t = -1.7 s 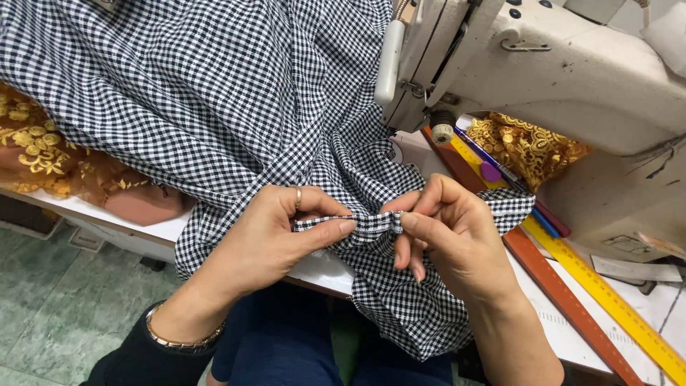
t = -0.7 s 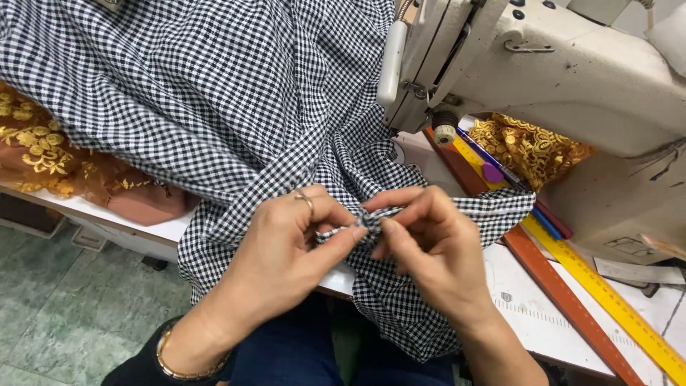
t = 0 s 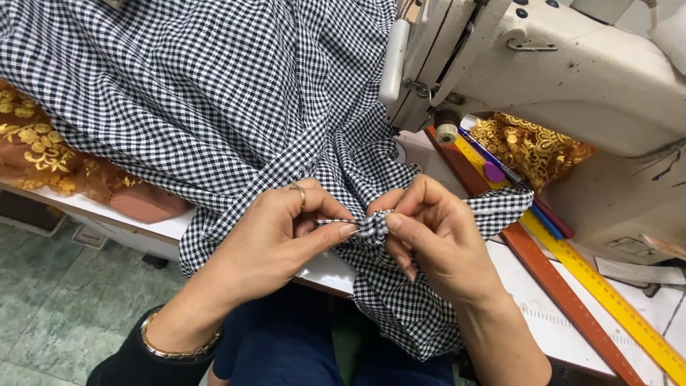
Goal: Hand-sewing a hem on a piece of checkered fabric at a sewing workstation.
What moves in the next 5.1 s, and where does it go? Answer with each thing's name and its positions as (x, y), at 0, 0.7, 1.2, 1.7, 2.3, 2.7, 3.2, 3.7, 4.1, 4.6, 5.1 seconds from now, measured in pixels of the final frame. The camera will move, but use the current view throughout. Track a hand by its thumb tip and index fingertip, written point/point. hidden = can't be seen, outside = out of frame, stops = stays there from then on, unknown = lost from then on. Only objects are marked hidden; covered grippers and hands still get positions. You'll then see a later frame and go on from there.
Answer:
left hand: (353, 229)/(356, 228) (314, 221)/(313, 199) (310, 215)/(316, 195) (316, 226)/(317, 202) (328, 228)/(331, 201) (331, 224)/(330, 208) (329, 232)/(330, 229) (349, 230)/(345, 229) (341, 231)/(344, 228) (332, 231)/(333, 229) (342, 233)/(345, 231)
right hand: (388, 216)/(402, 221) (407, 207)/(418, 211) (412, 208)/(421, 213) (414, 209)/(424, 213) (414, 208)/(424, 213) (414, 210)/(425, 214) (412, 213)/(422, 217) (398, 213)/(414, 221) (374, 213)/(390, 223) (379, 209)/(396, 215) (360, 218)/(355, 216)

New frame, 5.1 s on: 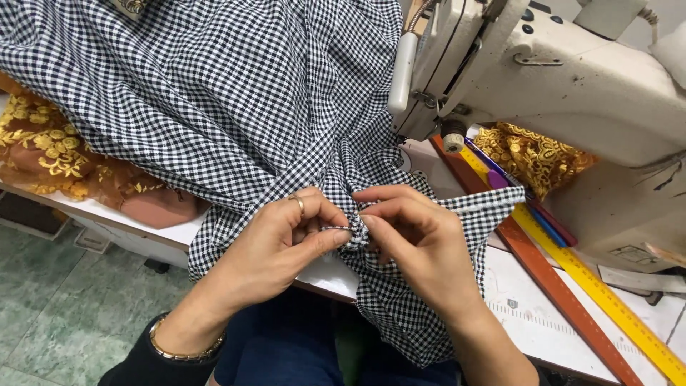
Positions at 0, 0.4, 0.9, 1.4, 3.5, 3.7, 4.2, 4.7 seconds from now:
hand-sewing needle with thread: (343, 228) (342, 225) hidden hidden hidden (502, 262) (424, 253) (364, 267)
left hand: (347, 235)/(350, 233) (346, 231)/(345, 233) (335, 239)/(339, 238) (317, 241)/(322, 242) (325, 249)/(319, 241) (374, 233)/(358, 200) (390, 238)/(386, 234) (358, 241)/(357, 235)
right hand: (365, 220)/(360, 218) (356, 238)/(353, 227) (494, 211)/(486, 214) (610, 201)/(603, 206) unknown

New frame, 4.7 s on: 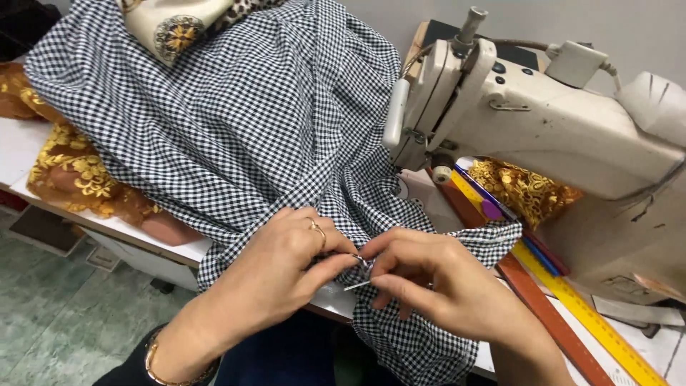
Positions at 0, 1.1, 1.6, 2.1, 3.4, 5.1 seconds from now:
black-and-white checkered fabric: (284, 166) (279, 168) (309, 157) (287, 169) (294, 180) (345, 164)
hand-sewing needle with thread: (359, 285) (412, 254) (470, 258) (461, 250) (470, 237) (501, 255)
left hand: (355, 261)/(354, 256) (158, 184)/(162, 172) unknown
right hand: (378, 281)/(381, 293) (424, 252)/(421, 262) (481, 249)/(473, 260) (474, 243)/(466, 246) (481, 229)/(474, 239) (520, 258)/(514, 263)

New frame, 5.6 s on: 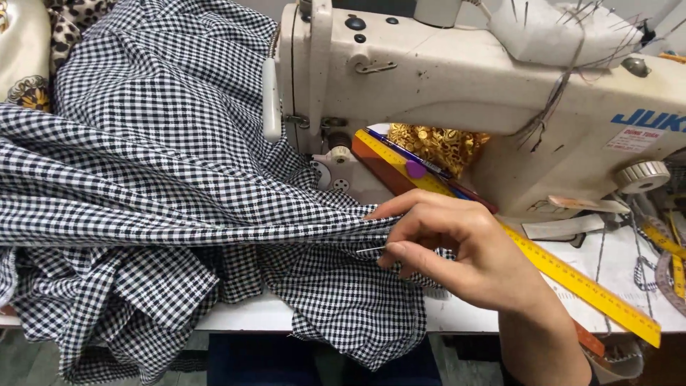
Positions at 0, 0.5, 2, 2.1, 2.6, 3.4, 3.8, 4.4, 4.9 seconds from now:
black-and-white checkered fabric: (204, 193) (200, 195) (157, 212) (158, 212) (154, 209) (151, 207) (150, 212) (155, 211) (156, 211)
hand-sewing needle with thread: (372, 250) (372, 239) (370, 233) (371, 233) (365, 235) (351, 253) (335, 262) (347, 251) (349, 248)
left hand: (289, 312)/(274, 234) (415, 330)/(407, 227) (277, 230)/(268, 220) (276, 230)/(268, 221) (256, 246)/(249, 257) (307, 253)/(310, 247) (320, 254)/(323, 256) (311, 253)/(311, 264) (312, 252)/(305, 270)
right hand: (393, 246)/(393, 260) (389, 237)/(387, 249) (383, 234)/(382, 248) (383, 234)/(382, 248) (378, 238)/(379, 249) (363, 253)/(365, 260) (345, 264)/(349, 274) (356, 251)/(361, 261) (357, 248)/(364, 260)

